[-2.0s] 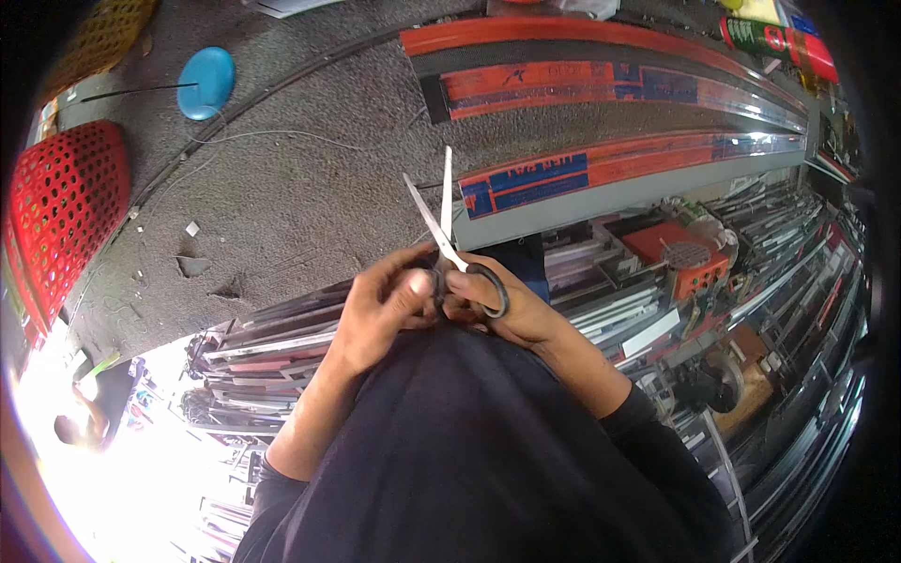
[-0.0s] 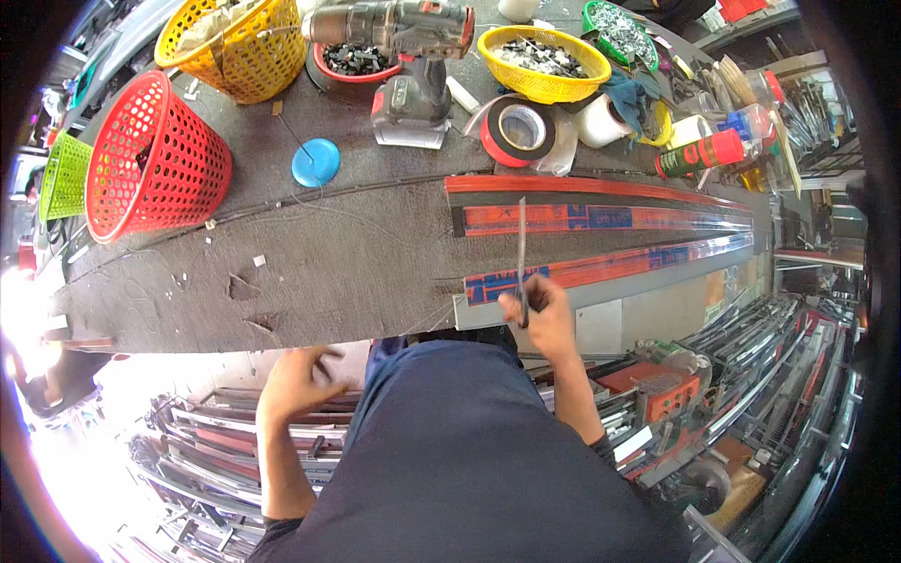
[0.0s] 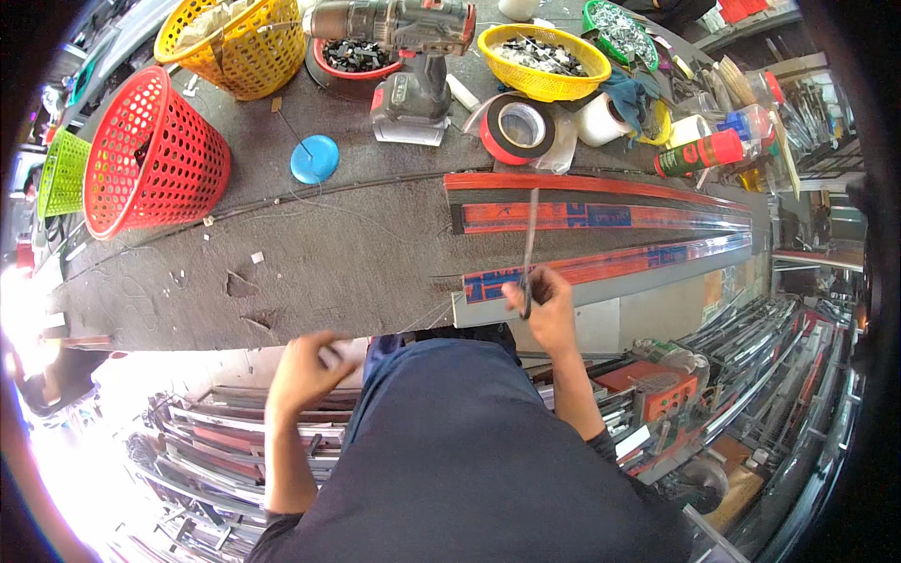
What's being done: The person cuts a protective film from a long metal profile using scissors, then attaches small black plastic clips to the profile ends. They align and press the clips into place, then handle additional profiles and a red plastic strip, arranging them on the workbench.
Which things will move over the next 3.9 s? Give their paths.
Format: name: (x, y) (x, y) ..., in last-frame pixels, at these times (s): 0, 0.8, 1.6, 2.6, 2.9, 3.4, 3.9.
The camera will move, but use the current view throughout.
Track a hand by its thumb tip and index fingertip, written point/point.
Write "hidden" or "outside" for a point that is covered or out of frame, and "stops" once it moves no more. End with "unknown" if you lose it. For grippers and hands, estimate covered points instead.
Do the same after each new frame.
black-handled scissors: (529, 262) (522, 238) (505, 232) (466, 264) (487, 267) (350, 211) (375, 162)
small black plastic clip: hidden hidden hidden hidden hidden (615, 261) (551, 258)
left hand: (357, 366)/(344, 339) (447, 314)/(456, 291) (417, 280)/(428, 266) (483, 266)/(474, 238) (491, 256)/(496, 244) (363, 231)/(336, 239) (368, 160)/(341, 133)
right hand: (501, 286)/(521, 293) (497, 258)/(520, 266) (486, 256)/(510, 261) (473, 288)/(483, 266) (523, 308)/(516, 283) (603, 264)/(597, 262) (532, 264)/(528, 261)

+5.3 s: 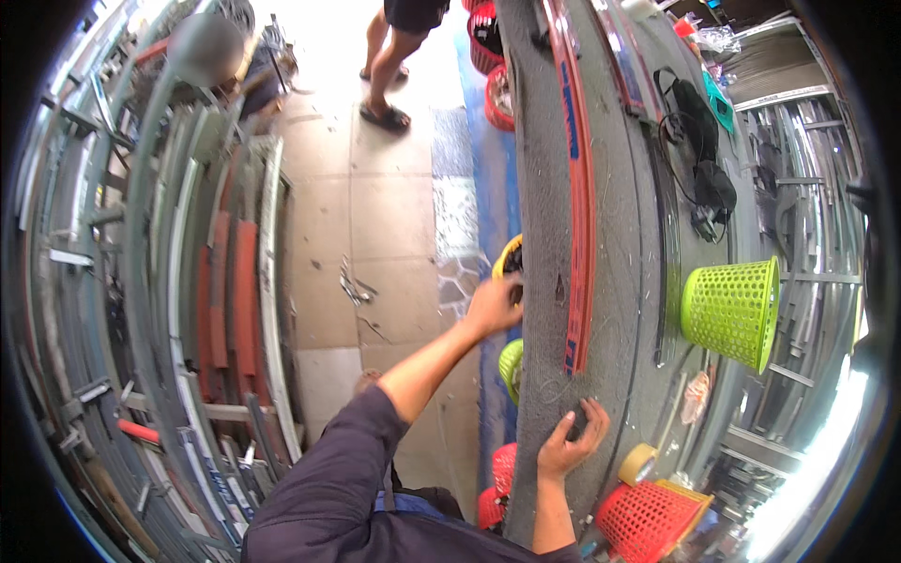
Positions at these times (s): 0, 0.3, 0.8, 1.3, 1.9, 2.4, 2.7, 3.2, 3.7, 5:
small black plastic clip: (515, 294) (368, 383) (379, 127) (385, 114) (393, 98) (476, 430) (456, 530) outside outside outside
small black plastic clip: (577, 422) (558, 420) (556, 421) (548, 439) (537, 459) (491, 520) (455, 559) hidden hidden hidden
left hand: (524, 303)/(519, 287) (382, 389)/(370, 391) (389, 127)/(384, 121) (469, 42)/(466, 37) (399, 104)/(407, 103) (465, 418)/(479, 420) (438, 537)/(456, 534) outside outside outside
right hand: (571, 415)/(582, 406) (558, 413)/(569, 403) (539, 426)/(554, 412) (538, 451)/(556, 455) (543, 454)/(557, 460) (530, 475)/(543, 462) (482, 552)/(460, 547) outside outside outside

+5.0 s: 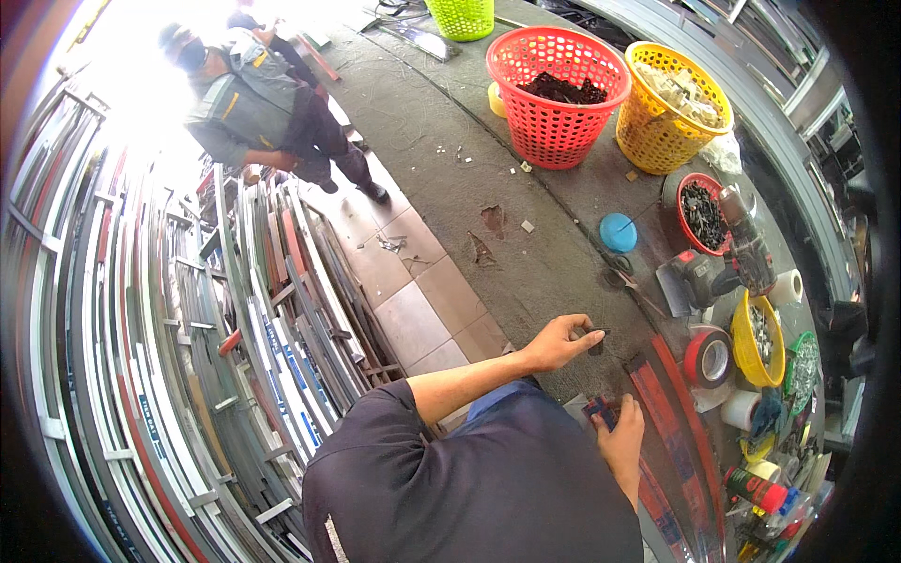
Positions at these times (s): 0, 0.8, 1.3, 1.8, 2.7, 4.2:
grey metal profile with red and blue film: (652, 507) (663, 509) hidden hidden (675, 506) (673, 493)
small black plastic clip: (595, 339) (610, 365) (613, 356) (611, 355) (606, 351) (576, 385)
left hand: (599, 336)/(588, 342) (608, 376)/(607, 360) (618, 366)/(611, 353) (620, 367)/(608, 351) (623, 340)/(608, 344) (578, 380)/(570, 374)
right hand: (597, 419)/(621, 398) (603, 407)/(611, 402) (612, 387)/(614, 375) (615, 386)/(618, 373) (594, 396)/(601, 388) (622, 391)/(628, 384)

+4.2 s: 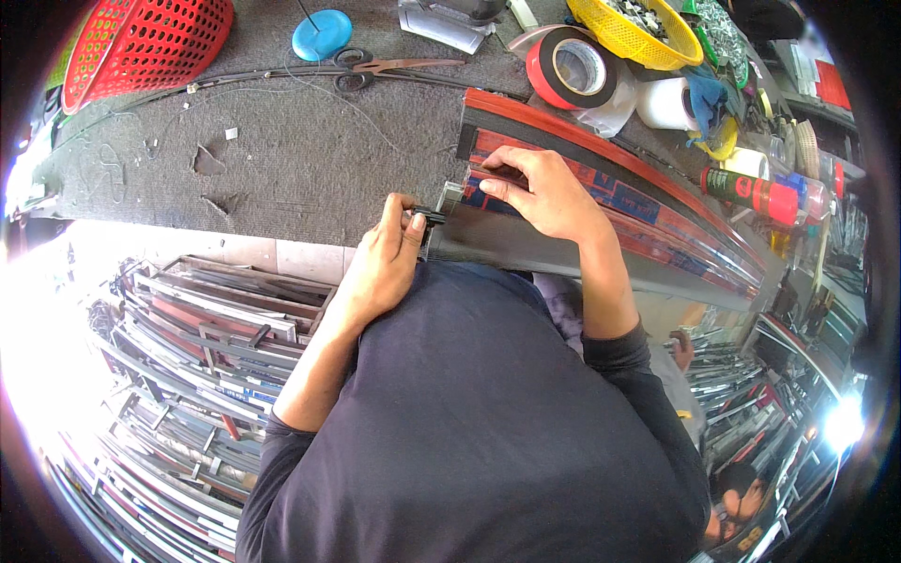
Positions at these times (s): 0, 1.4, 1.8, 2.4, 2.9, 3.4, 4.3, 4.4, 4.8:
grey metal profile with red and blue film: (648, 260) (631, 250) (657, 256) (646, 262) (645, 257) (646, 253) (649, 247) stops
small black plastic clip: (424, 218) (347, 163) (364, 168) (449, 166) (443, 167) (438, 140) (447, 154) (452, 156) (467, 154)
left hand: (418, 215)/(410, 211) (340, 149)/(343, 137) (370, 160)/(365, 148) (437, 164)/(431, 148) (430, 166)/(424, 155) (423, 136)/(425, 126) (436, 148)/(436, 139) (442, 153)/(437, 140) (456, 147)/(449, 131)
right hand: (481, 185)/(487, 167) (455, 192)/(457, 177) (442, 189)/(448, 169) (473, 193)/(477, 176) stops

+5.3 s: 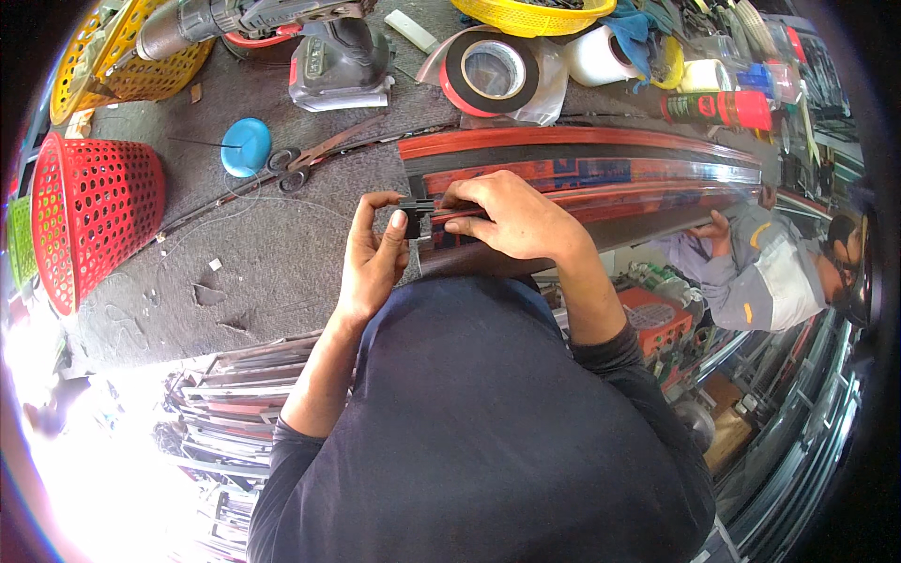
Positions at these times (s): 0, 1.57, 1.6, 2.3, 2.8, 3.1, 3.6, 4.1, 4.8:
left hand: (400, 214)/(401, 204) (401, 215)/(398, 199) (402, 216)/(398, 201) (405, 215)/(400, 197) (400, 208)/(400, 193) (399, 204)/(400, 190) (400, 204)/(401, 197) (403, 215)/(401, 213) (410, 226)/(405, 224)

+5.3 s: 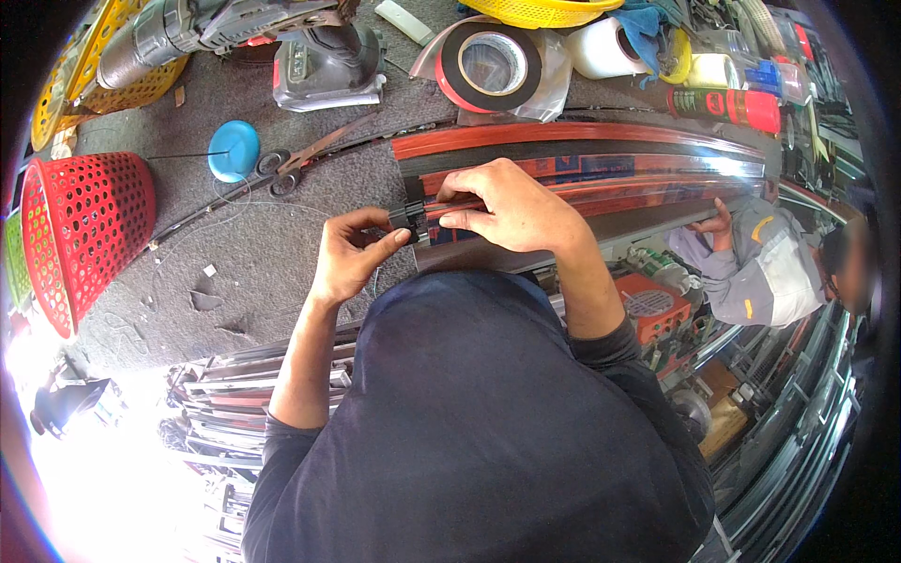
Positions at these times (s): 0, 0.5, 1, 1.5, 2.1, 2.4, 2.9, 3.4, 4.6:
grey metal profile with red and blue film: (619, 204) (615, 204) (612, 203) (611, 205) (644, 202) (651, 196) (636, 210) (637, 204) (623, 216)
small black plastic clip: (408, 220) (410, 220) (415, 229) (417, 229) (383, 216) (376, 217) (414, 219) (398, 228) (409, 226)
left hand: (406, 235)/(399, 232) (412, 237)/(406, 226) (415, 250)/(410, 235) (420, 245)/(417, 235) (390, 222)/(392, 202) (388, 218)/(388, 215) (429, 225)/(426, 213) (424, 227)/(422, 218) (418, 229)/(424, 215)
right hand: (448, 222)/(444, 200) (443, 221)/(443, 204) (444, 225)/(445, 207) (447, 229)/(449, 209) (417, 231)/(428, 212) (411, 234)/(427, 211) (440, 225)/(441, 206) unknown

